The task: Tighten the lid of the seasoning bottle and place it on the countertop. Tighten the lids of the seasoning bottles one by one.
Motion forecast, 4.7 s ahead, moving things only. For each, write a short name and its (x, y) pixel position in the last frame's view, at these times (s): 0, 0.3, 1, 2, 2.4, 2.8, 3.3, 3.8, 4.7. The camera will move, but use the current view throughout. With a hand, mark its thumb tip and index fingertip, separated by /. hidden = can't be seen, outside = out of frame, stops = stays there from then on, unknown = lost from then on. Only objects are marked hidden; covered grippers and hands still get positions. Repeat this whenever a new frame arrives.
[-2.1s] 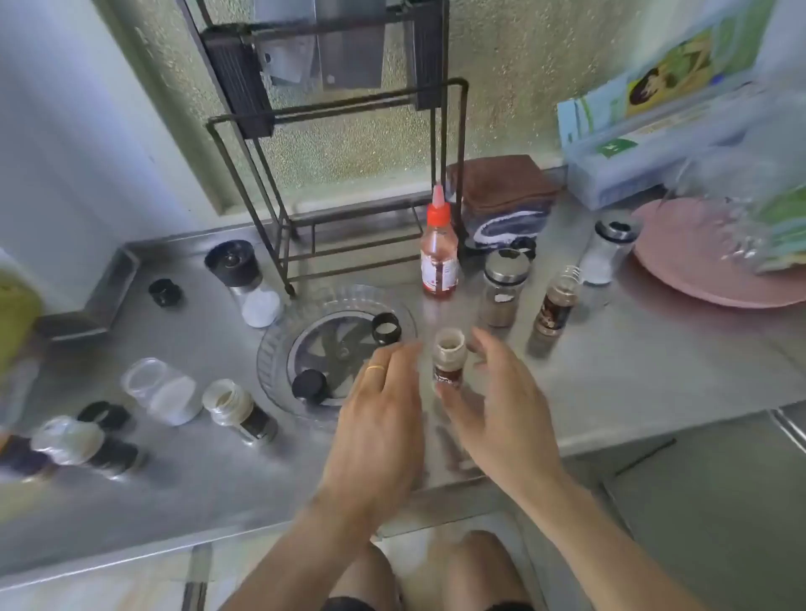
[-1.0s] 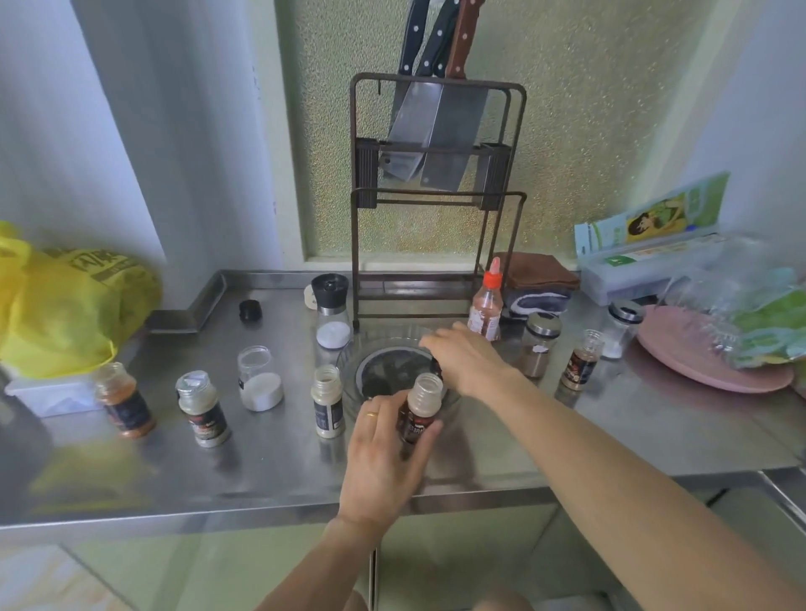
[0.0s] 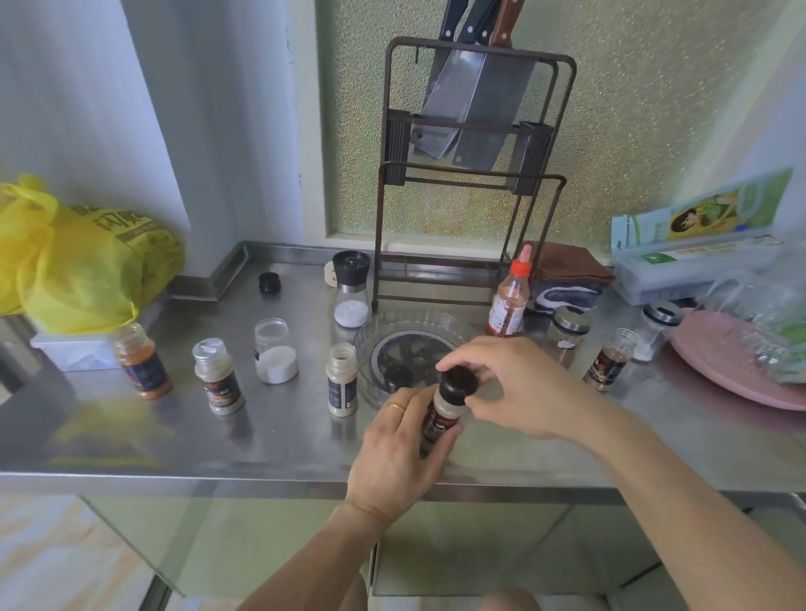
red-label seasoning bottle: (443, 415) (444, 419) (445, 422) (442, 425) (452, 417) (527, 388) (531, 382) stops
black bottle cap: (458, 383) (460, 387) (462, 391) (455, 394) (459, 394) (539, 359) stops
black bottle cap: (398, 377) (398, 377) (398, 377) (398, 377) (398, 377) (398, 377) (401, 380) (349, 333) (353, 355)
left hand: (456, 423)/(440, 390) (458, 428)/(441, 392) (458, 429)/(442, 397) (460, 430)/(441, 410) (454, 437)/(443, 406) (423, 418)/(416, 406) (368, 389)/(323, 349) (357, 386)/(339, 359) (353, 388)/(333, 356)
right hand: (467, 399)/(436, 365) (447, 403)/(442, 369) (448, 403)/(451, 377) (437, 407)/(438, 372) (440, 433)/(448, 378) (520, 393)/(544, 356) (416, 381)/(383, 360) (354, 343)/(323, 315) (361, 363)/(328, 353)

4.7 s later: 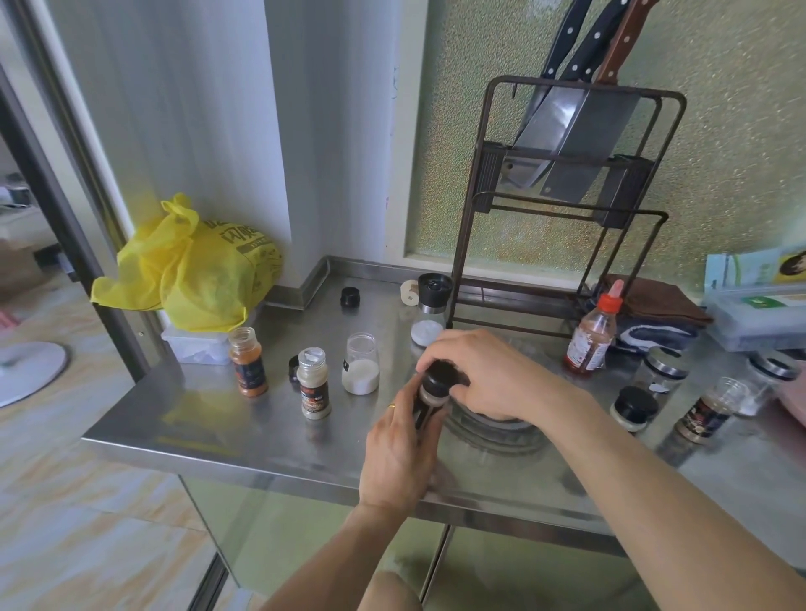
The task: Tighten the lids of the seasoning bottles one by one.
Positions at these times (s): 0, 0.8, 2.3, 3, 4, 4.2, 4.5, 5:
black-label beige seasoning bottle: (314, 383) (314, 383) (314, 383) (295, 379) (381, 396) stops
black bottle cap: (295, 369) (295, 369) (295, 369) (292, 351) (391, 364) (391, 375) (389, 374) (381, 373)
left hand: (441, 409)/(423, 376) (439, 408)/(423, 379) (302, 410)/(294, 401) (312, 383)/(284, 366) (396, 408)/(377, 383) (394, 408)/(379, 380) (393, 409)/(380, 380) (388, 405)/(372, 382)
right hand: (453, 386)/(422, 373) (423, 386)/(422, 335) (369, 350)/(374, 335) (309, 360)/(288, 354) (399, 377)/(367, 356) (387, 389)/(375, 365) (385, 391)/(373, 359) (388, 387)/(356, 369)

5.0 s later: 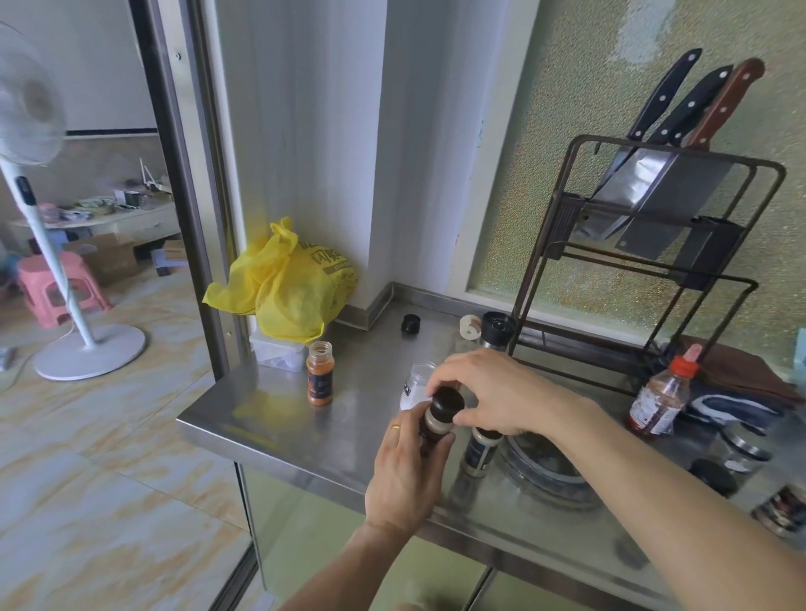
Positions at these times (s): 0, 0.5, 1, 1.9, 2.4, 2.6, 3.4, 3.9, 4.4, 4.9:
black-label beige seasoning bottle: (435, 427) (440, 402) (432, 409) (442, 410) (444, 426) (441, 426) (439, 433) stops
black bottle cap: (446, 403) (459, 367) (472, 384) (467, 381) (452, 403) stops
clear glass salt jar: (417, 387) (417, 387) (417, 387) (417, 387) (417, 387) (417, 387) (418, 369) (413, 364) (417, 341) (426, 360)
beige jar lid: (470, 328) (470, 328) (470, 328) (470, 328) (470, 328) (470, 328) (450, 314) (436, 304) (434, 306) (445, 327)
left hand: (448, 435)/(435, 409) (436, 390)/(461, 398) (449, 406)/(459, 397) (457, 415)/(457, 404) (455, 430)/(442, 415) (450, 436)/(435, 413) (436, 385)/(423, 351) (436, 376)/(421, 352) (445, 351)/(425, 315) (463, 375)/(440, 340)
right hand: (452, 417)/(424, 395) (474, 383)/(446, 354) (449, 369)/(466, 382) (460, 394)/(453, 368) (445, 418)/(439, 385) (436, 401)/(440, 368) (462, 319)/(459, 314) (445, 307)/(424, 298) (445, 325)/(414, 298) (465, 344)/(420, 316)

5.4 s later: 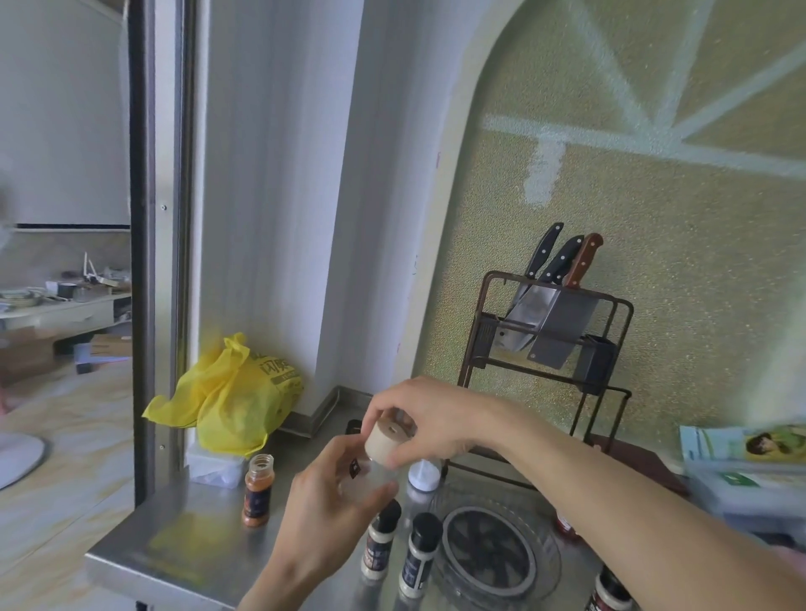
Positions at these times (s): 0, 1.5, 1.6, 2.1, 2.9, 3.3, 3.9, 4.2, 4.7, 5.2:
clear glass salt jar: (366, 472) (370, 481) (369, 478) (405, 471) (407, 501) stops
beige jar lid: (387, 440) (383, 444) (384, 442) (410, 441) (415, 470) stops
orange spice bottle: (258, 491) (258, 491) (258, 491) (258, 491) (296, 480) (309, 472) (315, 452) (410, 436) (567, 514) (594, 536)
black bottle cap: (354, 428) (354, 428) (354, 428) (354, 428) (354, 428) (347, 434) (356, 406) (422, 397) (588, 473) (615, 499)
left hand: (392, 488)/(377, 450) (396, 492)/(383, 448) (395, 487)/(382, 448) (348, 474)/(340, 455) (312, 491)/(297, 477) (318, 481)/(308, 463) (329, 469)/(318, 448) (429, 450)/(421, 430) (589, 531)/(580, 502) (613, 553)/(605, 519)
right hand: (386, 463)/(362, 434) (372, 460)/(381, 437) (368, 460)/(379, 437) (401, 450)/(409, 430) (364, 424)/(356, 407) (362, 442)/(348, 425) (341, 422)/(351, 407) (426, 414)/(413, 384) (587, 498)/(563, 451) (619, 528)/(587, 469)

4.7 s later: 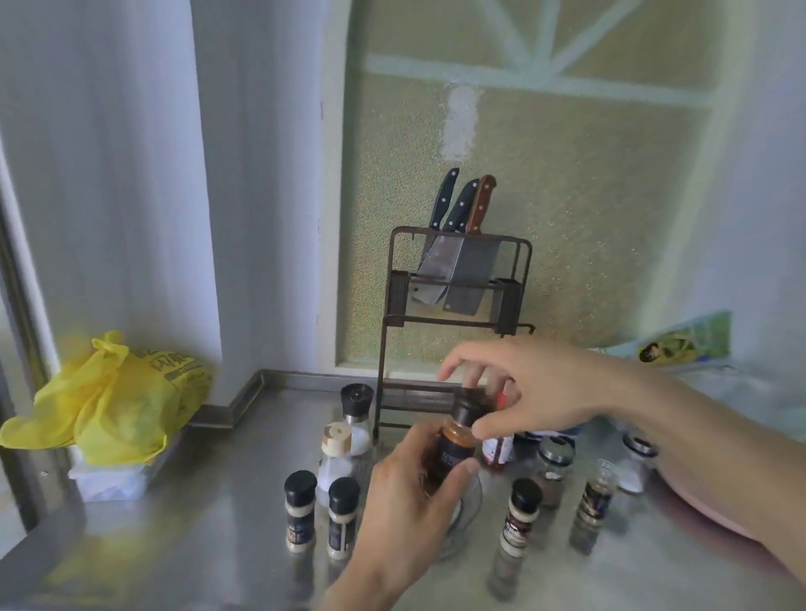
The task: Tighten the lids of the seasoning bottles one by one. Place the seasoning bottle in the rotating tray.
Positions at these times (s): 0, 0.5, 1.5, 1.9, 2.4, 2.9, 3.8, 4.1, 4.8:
orange spice bottle: (452, 451) (480, 465) (475, 491) (471, 510) (469, 540) (472, 551) stops
black bottle cap: (470, 408) (498, 427) (491, 458) (486, 478) (472, 511) (478, 514) stops
dark pepper bottle: (596, 494) (596, 494) (596, 494) (596, 494) (596, 494) (596, 494) (603, 487) (605, 483) (615, 539)
black bottle cap: hidden hidden hidden hidden hidden hidden (574, 444) (567, 450) (641, 510)
left hand: (473, 462)/(465, 437) (498, 477)/(490, 447) (494, 507)/(485, 479) (490, 529)/(473, 505) (481, 555)/(466, 531) (508, 541)/(467, 481) (629, 498)/(582, 454) (618, 493)/(586, 449) (644, 559)/(631, 532)
right hand: (465, 432)/(446, 392) (498, 453)/(472, 404) (486, 476)/(472, 444) (480, 503)/(481, 475) (469, 521)/(471, 501) (522, 493)/(522, 450) (585, 430)/(574, 436) (556, 443)/(564, 439) (655, 530)/(622, 487)

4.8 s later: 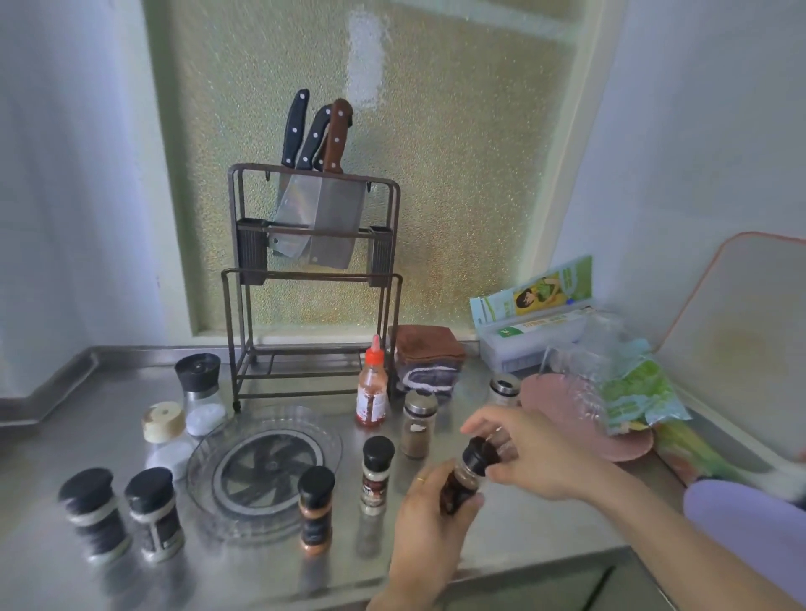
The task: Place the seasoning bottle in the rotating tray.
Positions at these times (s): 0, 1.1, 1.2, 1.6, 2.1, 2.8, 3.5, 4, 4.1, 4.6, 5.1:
clear glass salt jar: (173, 455) (173, 455) (173, 455) (173, 455) (173, 455) (173, 455) (173, 455) (148, 451) (135, 435) (206, 415) (254, 424)
beige jar lid: (164, 421) (164, 421) (164, 421) (164, 421) (164, 421) (164, 421) (157, 417) (153, 415) (137, 399) (211, 376) (258, 395)
dark pepper bottle: (460, 485) (444, 499) (442, 498) (440, 499) (442, 501) (426, 524) hidden hidden hidden (407, 516) hidden
black bottle cap: (479, 455) (464, 471) (465, 470) (462, 472) (462, 473) (446, 475) hidden hidden hidden hidden hidden
black-top salt grinder: (203, 394) (203, 394) (203, 394) (203, 394) (203, 394) (203, 394) (203, 394) (199, 397) (196, 395) (261, 372) (288, 405)
left hand: (483, 500)/(473, 476) (466, 510)/(451, 489) (465, 510)/(451, 488) (463, 509)/(449, 488) (466, 511)/(450, 491) (409, 543)/(411, 482) (185, 431)/(182, 387) (151, 442)/(155, 403) (137, 429)/(138, 389) (213, 412)/(205, 369) (256, 418)/(247, 381)
right hand: (491, 472)/(463, 435) (459, 490)/(444, 446) (451, 479)/(455, 448) (453, 490)/(444, 449) (449, 489)/(451, 457) (427, 499)/(436, 463) (202, 376)/(203, 338) (186, 398)/(191, 367) (187, 393)/(189, 362) (242, 379)/(258, 323) (274, 408)/(287, 360)

